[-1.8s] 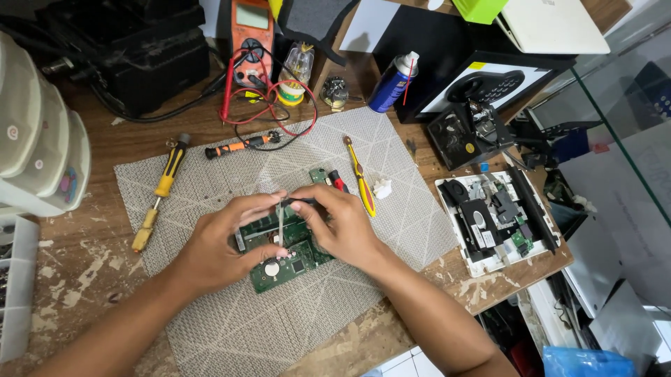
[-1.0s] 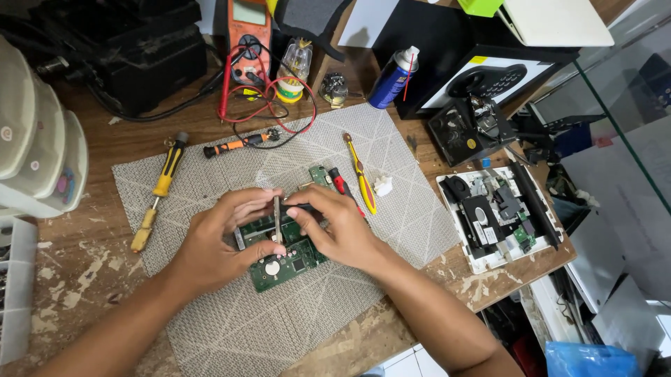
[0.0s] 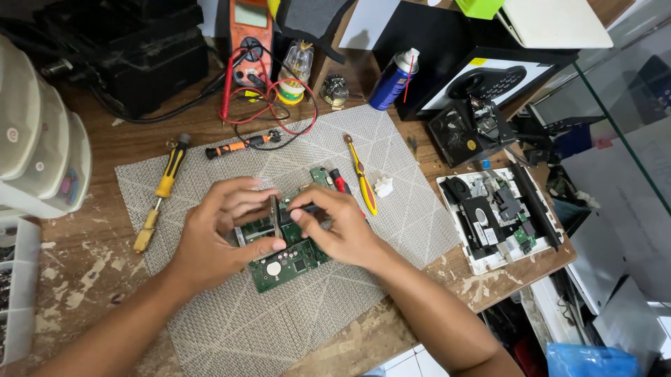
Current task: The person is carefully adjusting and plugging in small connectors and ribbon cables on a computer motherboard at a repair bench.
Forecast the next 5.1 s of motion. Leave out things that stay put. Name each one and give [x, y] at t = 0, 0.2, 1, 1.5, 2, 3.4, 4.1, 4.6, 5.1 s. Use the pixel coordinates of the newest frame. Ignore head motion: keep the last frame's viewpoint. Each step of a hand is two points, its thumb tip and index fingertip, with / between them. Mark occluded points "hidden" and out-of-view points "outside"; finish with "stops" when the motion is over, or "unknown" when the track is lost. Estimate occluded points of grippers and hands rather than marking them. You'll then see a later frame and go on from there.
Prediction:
small black brush: [302, 210] [315, 199] [300, 210] [301, 203] [308, 200] [311, 198] [297, 213] [301, 206] [314, 194]
left hand: [283, 247]/[262, 182] [278, 239]/[259, 177] [278, 237]/[264, 181] [283, 242]/[269, 184] [282, 245]/[268, 186] [281, 249]/[268, 193] [281, 244]/[265, 188] [285, 252]/[270, 193] [275, 233]/[262, 179]
right hand: [296, 213]/[290, 212] [304, 201]/[302, 201] [291, 213]/[283, 212] [292, 207]/[287, 204] [300, 205]/[292, 200] [302, 196]/[297, 193] [289, 218]/[280, 215] [291, 210]/[282, 202] [303, 197]/[297, 193]

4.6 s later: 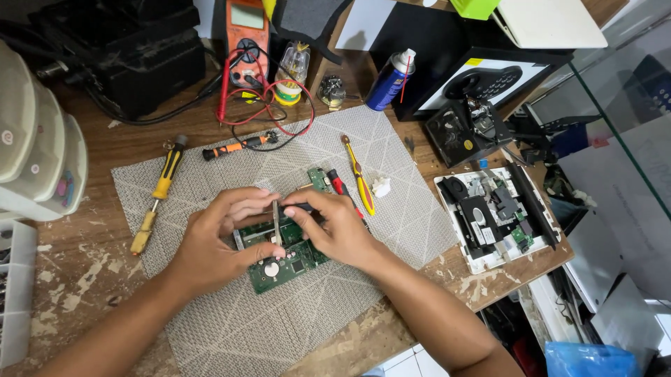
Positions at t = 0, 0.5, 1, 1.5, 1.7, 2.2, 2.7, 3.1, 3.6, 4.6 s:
small black and silver cooling fan: [276, 223] [270, 206] [276, 219] [278, 223] [277, 221] [275, 220] [278, 227] [275, 222] stops
small black brush: [299, 207] [312, 195] [305, 197] [301, 203] [298, 209] [296, 212] [301, 206] [310, 199] [300, 211] [307, 200]
left hand: [283, 253]/[268, 195] [273, 234]/[259, 181] [277, 251]/[270, 195] [278, 255]/[274, 205] [280, 252]/[273, 200] [278, 252]/[269, 197] [282, 256]/[273, 202] [278, 249]/[268, 195] stops
right hand: [289, 211]/[280, 203] [301, 198]/[294, 194] [297, 200]/[290, 194] [290, 203]/[283, 195] [288, 209]/[279, 203] [290, 216]/[280, 212] [289, 207]/[281, 200] [299, 200]/[295, 198] [290, 215]/[284, 214] [300, 205]/[293, 203]

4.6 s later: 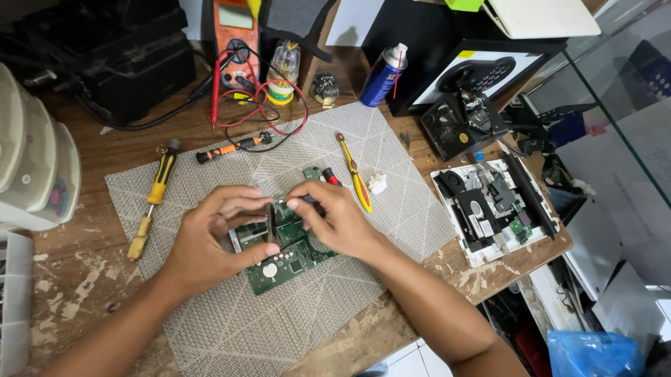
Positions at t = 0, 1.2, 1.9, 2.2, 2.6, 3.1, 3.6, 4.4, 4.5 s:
small black brush: [302, 200] [293, 214] [293, 208] [295, 213] [294, 213] [295, 208] [295, 206] [305, 200] [298, 204]
left hand: [274, 251]/[261, 197] [276, 251]/[253, 184] [271, 253]/[261, 190] [272, 248]/[257, 188] [273, 251]/[258, 191] [276, 257]/[265, 197] [276, 258]/[269, 200] [275, 251]/[265, 195] [275, 251]/[264, 196]
right hand: [294, 205]/[288, 203] [282, 220]/[274, 217] [280, 207]/[281, 205] [281, 216]/[277, 217] [280, 219]/[277, 219] [281, 213]/[281, 213] [285, 211]/[282, 210] [291, 200]/[290, 203] [285, 208]/[285, 208]

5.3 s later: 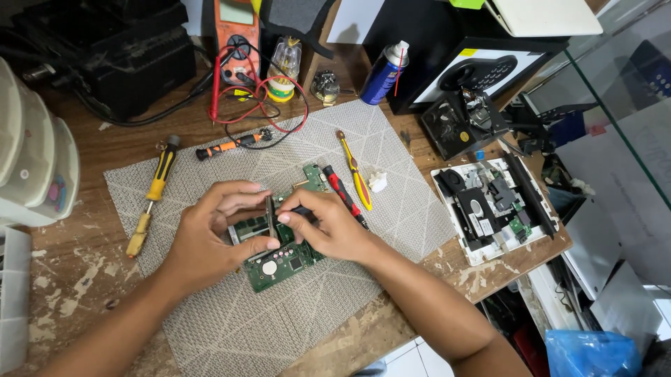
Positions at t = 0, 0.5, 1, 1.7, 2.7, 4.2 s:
right hand: [281, 215]/[280, 218] [288, 200]/[287, 203] [284, 206]/[282, 206] [281, 220]/[278, 222] [283, 229]/[278, 231] [287, 214]/[283, 219]

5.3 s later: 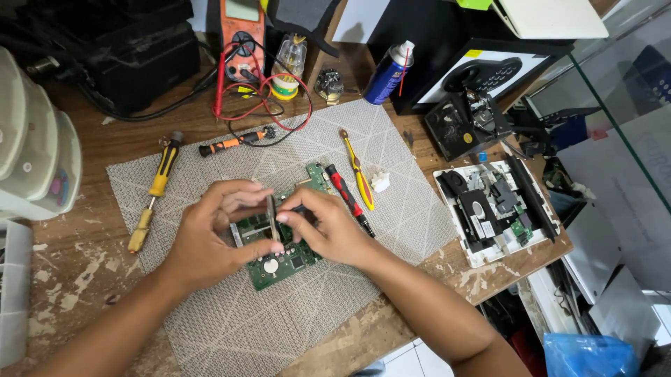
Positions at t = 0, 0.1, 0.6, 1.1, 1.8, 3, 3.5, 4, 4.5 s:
small black brush: [296, 210] [299, 201] [305, 200] [302, 219] [304, 211] [302, 226] [300, 223] [301, 224] [314, 189]
left hand: [279, 246]/[262, 187] [280, 255]/[263, 191] [278, 250]/[265, 188] [274, 253]/[270, 192] [276, 259]/[268, 188] [281, 258]/[271, 193] [281, 258]/[274, 195] [282, 261]/[280, 196] [281, 261]/[276, 193]
right hand: [286, 216]/[282, 217] [289, 207]/[288, 206] [289, 207]/[292, 196] [289, 226]/[289, 216] [295, 215]/[282, 218] [295, 231]/[287, 239] [294, 228]/[283, 234] [290, 228]/[282, 235] [310, 191]/[297, 191]

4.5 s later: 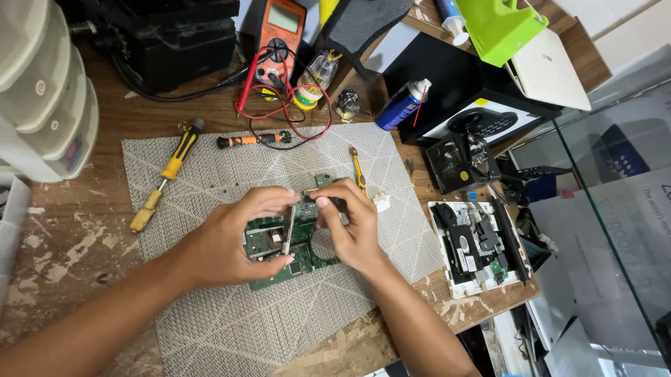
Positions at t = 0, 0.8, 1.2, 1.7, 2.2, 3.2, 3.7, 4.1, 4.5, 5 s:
small black and silver cooling fan: [288, 229] [290, 228] [285, 225] [277, 234] [277, 233] [268, 213] [270, 206] [273, 211] [264, 211] [263, 213]
small black brush: [328, 199] [321, 206] [329, 221] [336, 213] [313, 219] [304, 219] [306, 221] [307, 224] [309, 215] [308, 212]
left hand: [288, 264]/[294, 196] [287, 263]/[290, 192] [285, 260]/[285, 191] [280, 257]/[289, 211] [281, 262]/[290, 205] [271, 240]/[282, 182] [275, 236]/[277, 178] [265, 236]/[281, 192] [269, 220]/[277, 187] [270, 208]/[277, 205]
right hand: [324, 200]/[312, 198] [316, 206]/[302, 205] [315, 228]/[305, 236] [322, 214]/[315, 216] [297, 219]/[289, 219] [290, 218]/[281, 217] [290, 221]/[284, 220] [288, 222]/[280, 219] [291, 216]/[284, 208] [293, 209]/[290, 203]

